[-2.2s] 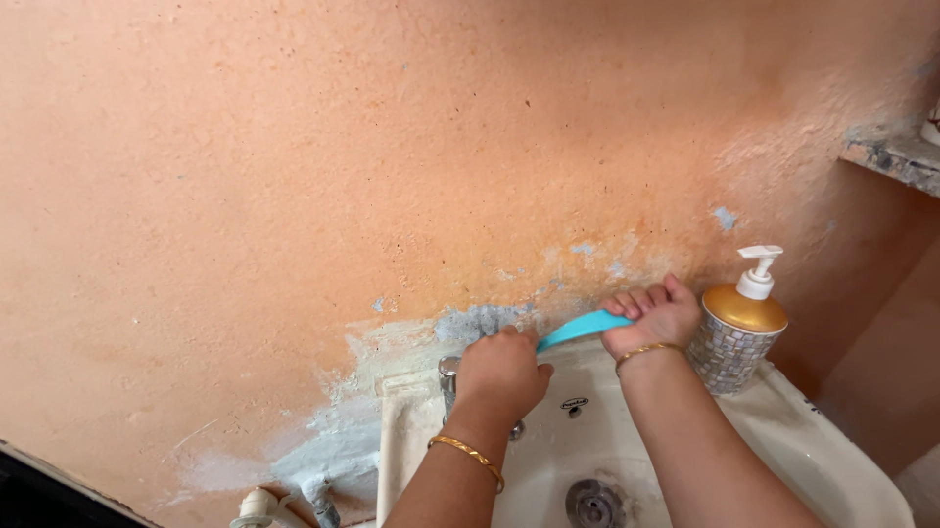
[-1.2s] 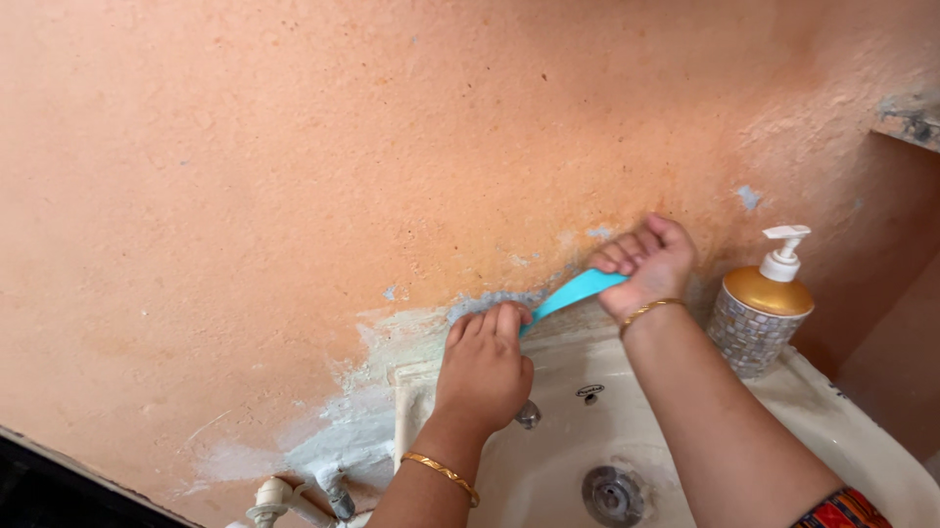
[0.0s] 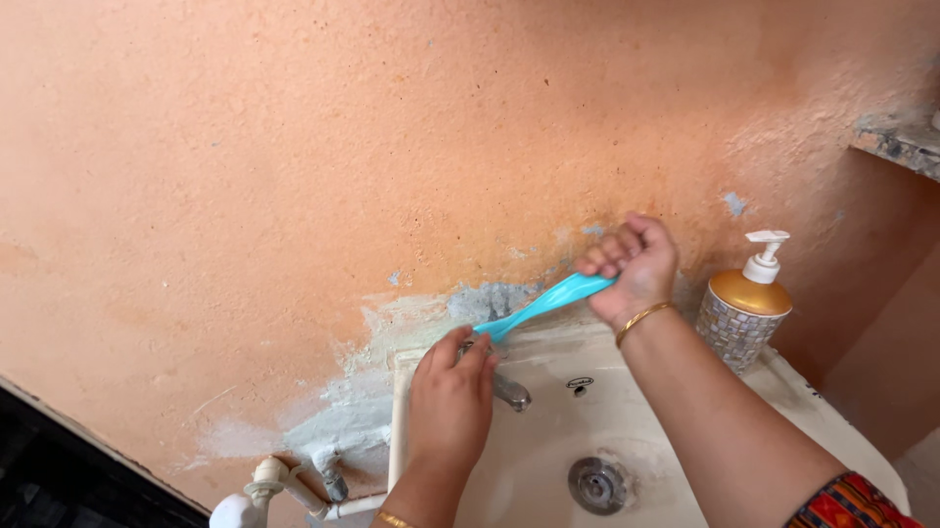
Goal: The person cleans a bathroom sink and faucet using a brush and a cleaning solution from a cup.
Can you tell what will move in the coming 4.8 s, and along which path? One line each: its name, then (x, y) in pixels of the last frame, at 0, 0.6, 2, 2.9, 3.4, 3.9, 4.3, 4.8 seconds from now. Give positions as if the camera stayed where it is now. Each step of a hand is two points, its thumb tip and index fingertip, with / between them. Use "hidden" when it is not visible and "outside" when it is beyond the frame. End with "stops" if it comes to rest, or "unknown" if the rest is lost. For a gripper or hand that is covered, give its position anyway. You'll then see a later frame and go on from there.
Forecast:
turquoise scrub brush: (538, 307) (565, 302) (513, 286) (523, 302) (563, 300) (572, 316) (556, 341) (595, 359)
left hand: (493, 365)/(483, 337) (492, 356)/(485, 340) (509, 334)/(492, 340) (505, 342)/(493, 342) (507, 332)/(496, 331) (525, 341)/(493, 331) (500, 336)/(486, 336) (519, 368)/(503, 328)
right hand: (633, 217)/(640, 256) (664, 209)/(666, 246) (605, 196)/(608, 231) (605, 220)/(610, 253) (637, 220)/(632, 241) (633, 249)/(635, 276) (560, 370)/(549, 317) (621, 377)/(603, 353)

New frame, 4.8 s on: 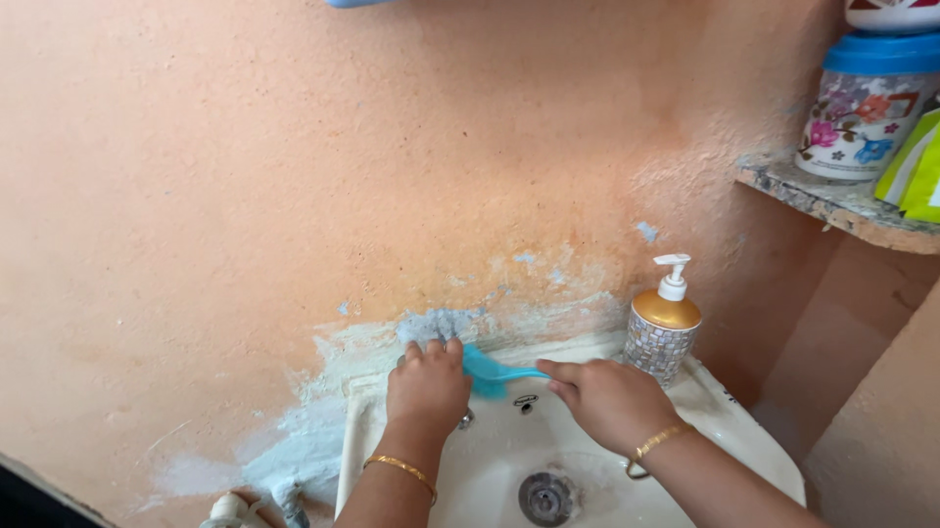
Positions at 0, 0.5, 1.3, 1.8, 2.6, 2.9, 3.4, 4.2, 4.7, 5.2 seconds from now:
turquoise scrub brush: (529, 373) (555, 381) (520, 371) (555, 370) (493, 412) (572, 467) outside (542, 475) (556, 501) (607, 474)
left hand: (466, 387)/(452, 351) (454, 364)/(452, 361) (443, 374)/(450, 361) (442, 371)/(452, 361) (448, 368)/(447, 362) (462, 356)/(440, 356) (464, 361)/(441, 352) (468, 374)/(454, 383) (462, 372)/(449, 380) (461, 377)/(449, 383)
right hand: (550, 386)/(536, 367) (577, 410)/(564, 380) (544, 395)/(519, 368) (579, 396)/(557, 371) (527, 436)/(496, 412) (598, 475)/(572, 462) outside (571, 486)/(557, 479) (580, 511)/(557, 498) (616, 495)/(595, 487)

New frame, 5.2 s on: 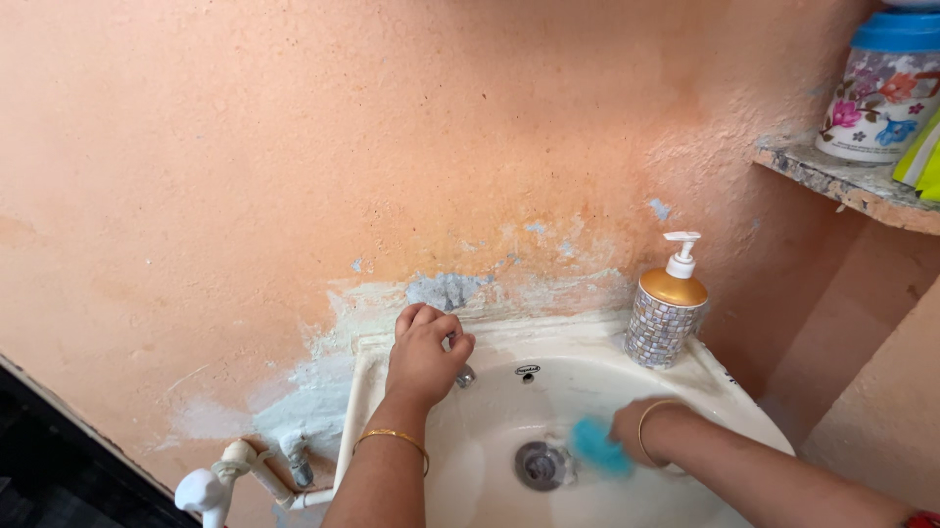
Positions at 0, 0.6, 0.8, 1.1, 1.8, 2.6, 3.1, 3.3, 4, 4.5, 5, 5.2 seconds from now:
turquoise scrub brush: (607, 447) (572, 458) (467, 488) (503, 472) (569, 486) (537, 401) (526, 430) (516, 421) (551, 451) (582, 477) (604, 454) (521, 461)
left hand: (469, 342)/(457, 347) (471, 341)/(458, 348) (470, 338)/(457, 345) (474, 341)/(460, 345) (464, 330)/(456, 334) (440, 300)/(431, 313) (437, 306)/(432, 317) (435, 309)/(429, 317) (447, 330)/(453, 347) (445, 326)/(448, 343) (447, 328)/(455, 341) (450, 324)/(456, 340)
right hand: (614, 467)/(594, 460) (610, 486)/(604, 478) (514, 493)/(503, 482) (540, 494)/(507, 472) (639, 490)/(624, 483) (546, 422)/(532, 405) (538, 430)/(525, 438) (529, 431)/(520, 435) (577, 467)/(578, 463) (616, 488)/(598, 479) (654, 484)/(628, 469) (551, 491)/(547, 474)

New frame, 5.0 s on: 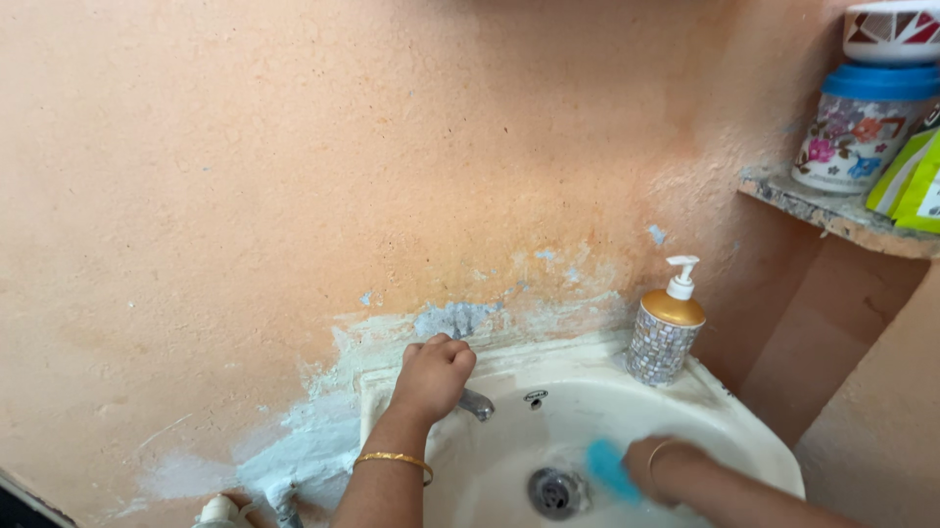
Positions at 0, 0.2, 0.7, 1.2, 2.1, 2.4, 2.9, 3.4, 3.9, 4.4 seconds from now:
turquoise scrub brush: (617, 472) (536, 488) (486, 527) outside (578, 473) (577, 478) (540, 523) (576, 448) (594, 395) (579, 388)
right hand: (671, 499)/(641, 486) (571, 516)/(562, 499) outside/(517, 515) outside (613, 488)/(587, 478) (633, 512)/(610, 492) (576, 517)/(571, 501) (584, 466)/(578, 458) (607, 414)/(611, 411) (583, 405)/(599, 400)

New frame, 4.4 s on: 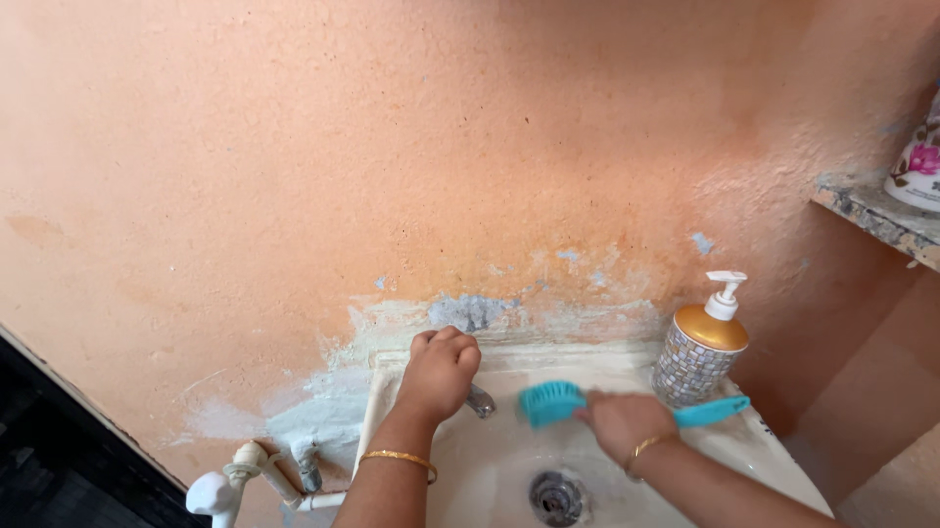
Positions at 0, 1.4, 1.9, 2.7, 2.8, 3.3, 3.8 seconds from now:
turquoise scrub brush: (582, 402) (468, 469) (510, 414) (461, 485) (502, 441) (476, 428) (411, 408)
left hand: (469, 348)/(478, 358) (366, 445)/(356, 433) (352, 447)/(355, 433) (345, 439)/(351, 436) (341, 442)/(346, 439) (359, 449)/(353, 439) (395, 426)/(379, 416)
right hand: (582, 421)/(602, 418) (479, 470)/(498, 464) (512, 425)/(530, 439) (471, 501)/(478, 486) (512, 454)/(514, 455) (477, 436)/(495, 449) (399, 381)/(388, 396)

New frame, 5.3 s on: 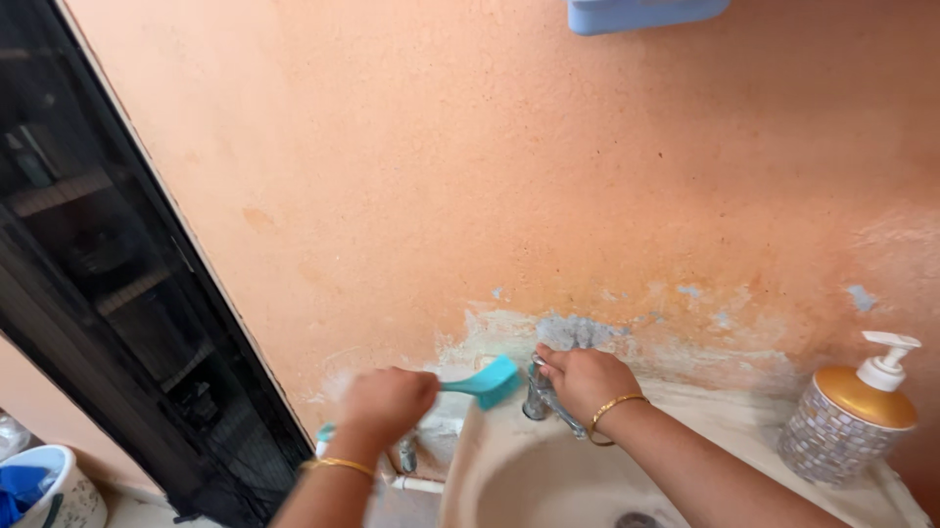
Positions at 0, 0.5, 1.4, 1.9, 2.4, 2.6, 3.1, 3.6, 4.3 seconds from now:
turquoise scrub brush: (449, 386) (420, 377) (448, 377) (466, 366) (497, 371) (450, 374) (499, 422) (497, 424) (489, 431)
left hand: (436, 390)/(427, 398) (411, 380)/(407, 387) (434, 376)/(436, 379) (456, 365)/(451, 372) (487, 372)/(473, 379) (441, 373)/(432, 381) (478, 448)/(475, 455) (473, 448)/(472, 453) (481, 465)/(481, 463)
right hand: (545, 368)/(539, 351) (543, 367)/(537, 352) (547, 370)/(539, 351) (544, 373)/(536, 361) (544, 375)/(535, 357) (547, 376)/(537, 358) (554, 379)/(544, 361) (558, 384)/(550, 370) (563, 390)/(557, 376)

